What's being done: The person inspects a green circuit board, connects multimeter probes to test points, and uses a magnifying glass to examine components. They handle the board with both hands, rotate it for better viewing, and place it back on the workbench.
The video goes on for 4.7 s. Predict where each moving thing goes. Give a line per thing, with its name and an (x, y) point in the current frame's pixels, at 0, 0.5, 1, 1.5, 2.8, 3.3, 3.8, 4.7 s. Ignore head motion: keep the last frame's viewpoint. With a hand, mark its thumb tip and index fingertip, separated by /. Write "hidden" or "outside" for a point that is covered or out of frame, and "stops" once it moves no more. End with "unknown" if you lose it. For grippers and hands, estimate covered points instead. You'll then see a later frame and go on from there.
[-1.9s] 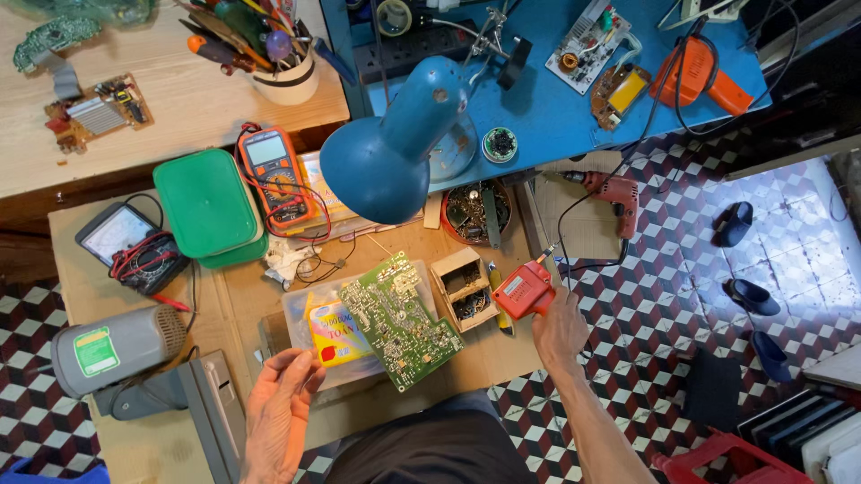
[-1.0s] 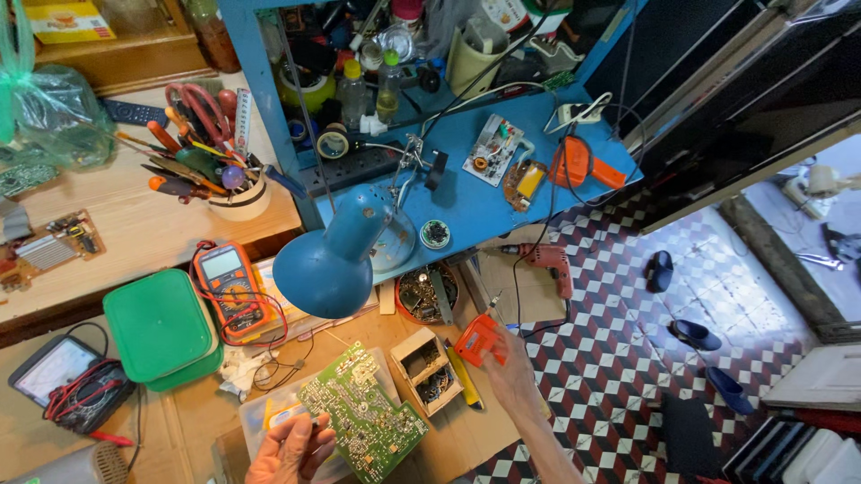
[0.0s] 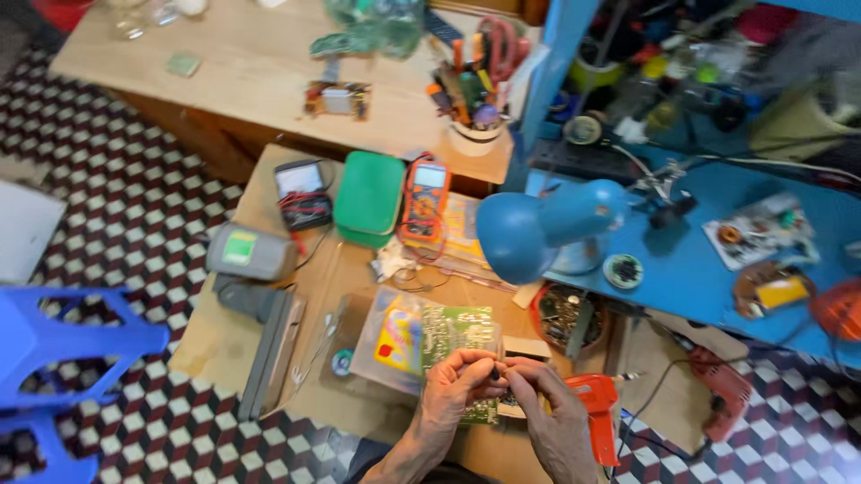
red multimeter probe: hidden hidden hidden (393, 155) (308, 284) (304, 261) (302, 286) (351, 336)
black multimeter probe: hidden hidden hidden hidden (326, 167) (326, 167) (301, 100) (350, 372)
tiny black electronic component: (495, 372) (314, 370) (298, 333) hidden hidden hidden hidden hidden
left hand: (481, 361)/(491, 357) (302, 365)/(314, 352) (286, 320)/(304, 317) (320, 243)/(348, 246) (309, 289)/(322, 300) (299, 274)/(307, 270) (297, 294)/(303, 291) (310, 310)/(335, 304)
right hand: (514, 378)/(510, 370) (385, 293)/(389, 285) (450, 224)/(472, 210) (396, 147)/(395, 142) (427, 198)/(435, 195) (352, 216)/(357, 254) (215, 99)/(233, 96) (328, 334)/(316, 344)

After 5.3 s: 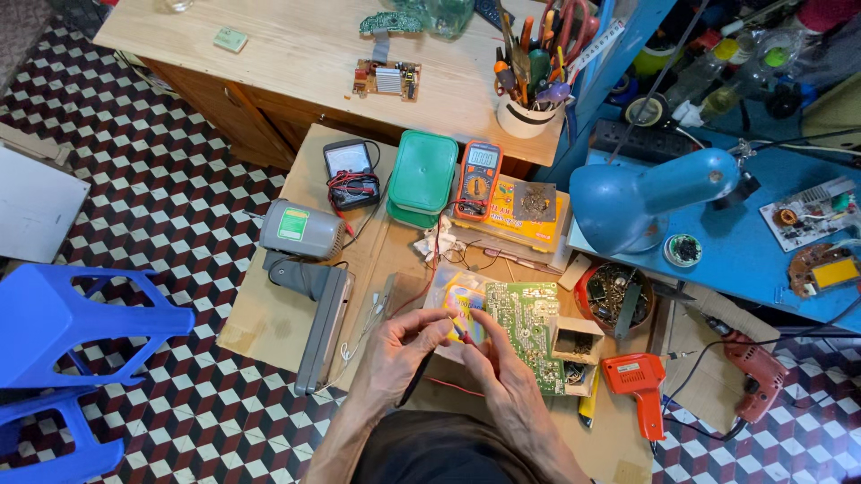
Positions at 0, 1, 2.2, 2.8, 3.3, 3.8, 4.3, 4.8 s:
red multimeter probe: (470, 340) (456, 339) (543, 337) (539, 338) (537, 341) (530, 344) stops
black multimeter probe: (416, 376) (453, 335) (531, 342) (526, 353) (522, 359) (516, 360) (510, 356) (508, 352)
tiny black electronic component: hidden hidden (533, 315) (522, 326) (513, 324) (504, 322) stops
left hand: (442, 326)/(452, 315) (443, 309)/(451, 309) (523, 319)/(531, 280) (518, 336)/(521, 312) (502, 328)/(506, 316) (490, 324)/(501, 319) stops
right hand: (470, 353)/(475, 319) (438, 349)/(439, 333) (538, 330)/(530, 326) (536, 336)/(524, 331) (532, 342)/(519, 335) (523, 347)/(513, 339) stops

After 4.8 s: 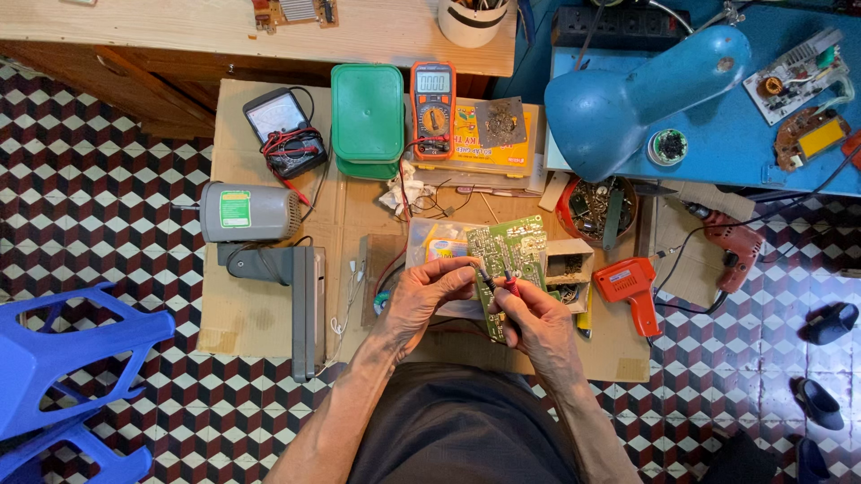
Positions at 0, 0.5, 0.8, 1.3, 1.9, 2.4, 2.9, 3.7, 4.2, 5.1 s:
red multimeter probe: (513, 288) (510, 290) (507, 293) (481, 301) hidden hidden hidden hidden hidden hidden
black multimeter probe: (494, 293) (492, 295) (490, 298) (481, 314) (482, 316) (480, 312) (472, 310) (463, 305) stops
tiny black electronic component: (478, 270) (476, 272) (474, 276) (467, 286) (472, 291) (469, 288) (460, 286) (452, 277) stops
left hand: (463, 274)/(474, 264) (462, 279)/(470, 270) (462, 283)/(470, 274) (457, 292)/(461, 282) (464, 299)/(468, 288) (461, 295)/(466, 286) (452, 292)/(457, 281) (445, 281)/(449, 279) stops
right hand: (506, 294)/(494, 285) (505, 298)/(491, 287) (501, 301)/(488, 292) (493, 298)/(479, 284) (483, 303)/(473, 292) (480, 300)/(471, 289) (472, 295)/(461, 283) (462, 290)/(451, 281) stops

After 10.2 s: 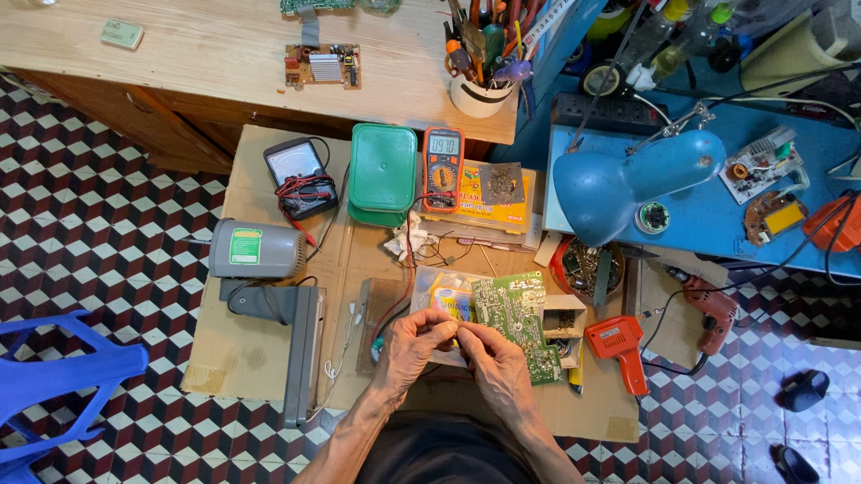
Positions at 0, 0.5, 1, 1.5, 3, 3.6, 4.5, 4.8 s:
red multimeter probe: hidden hidden hidden (386, 314) (381, 330) stops
black multimeter probe: (465, 351) (464, 353) (443, 347) (382, 317) (330, 303) stops
tiny black electronic component: (457, 323) (454, 323) (435, 317) (368, 283) (524, 237) (528, 236) (533, 238) (532, 242)
left hand: (452, 325)/(454, 325) (448, 325)/(451, 325) (425, 317)/(431, 317) (360, 279)/(366, 280) (526, 240)/(531, 217) (527, 242)/(532, 219) (531, 242)/(545, 208) (531, 248)/(533, 211)
right hand: (465, 337)/(454, 330) (461, 335)/(452, 328) (437, 332)/(434, 318) (370, 304)/(375, 308) (536, 241)/(530, 235) (537, 243)/(533, 234) (542, 247)/(532, 237) (544, 249)/(533, 243)

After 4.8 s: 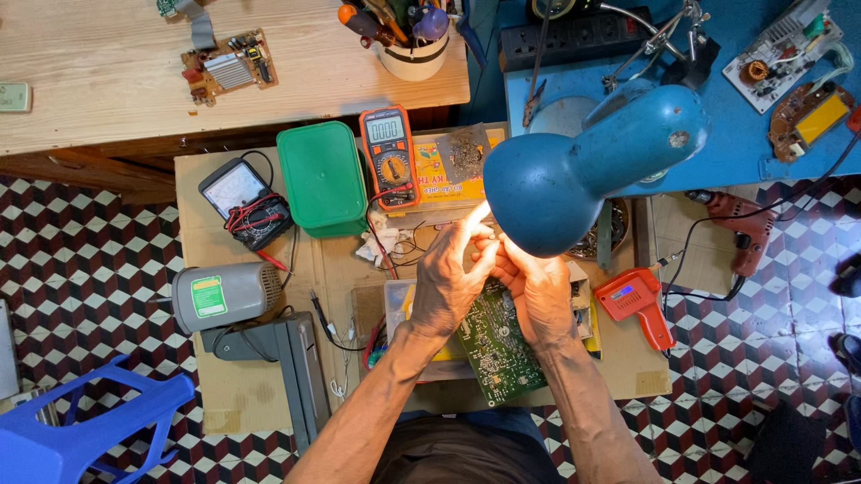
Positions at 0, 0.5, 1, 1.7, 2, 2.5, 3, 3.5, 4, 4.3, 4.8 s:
green circuit board: (499, 343) (499, 343) (499, 343) (499, 343) (499, 343) (499, 343) (499, 343) (490, 322) (514, 310) (540, 272) (540, 264)
tiny black electronic component: (495, 238) (486, 249) (479, 254) (482, 268) (491, 285) (516, 321) (508, 332) (568, 333) hidden hidden hidden
left hand: (495, 247)/(485, 205) (484, 258)/(472, 212) (469, 260)/(449, 213) (472, 265)/(473, 230) (477, 280)/(488, 242) (500, 318)/(508, 277) (500, 340)/(496, 305) (464, 358)/(462, 343) (490, 331)/(499, 330) (511, 285)/(520, 284) (508, 260)/(514, 258)
right hand: (513, 241)/(501, 234) (500, 248)/(488, 243) (497, 261)/(490, 250) (498, 263)/(488, 260) (511, 281)/(502, 280) (535, 324)/(523, 321) (521, 340)/(512, 336) (580, 321)/(568, 313) (552, 317)/(548, 325) (571, 258)/(566, 262) (563, 233)/(561, 221)

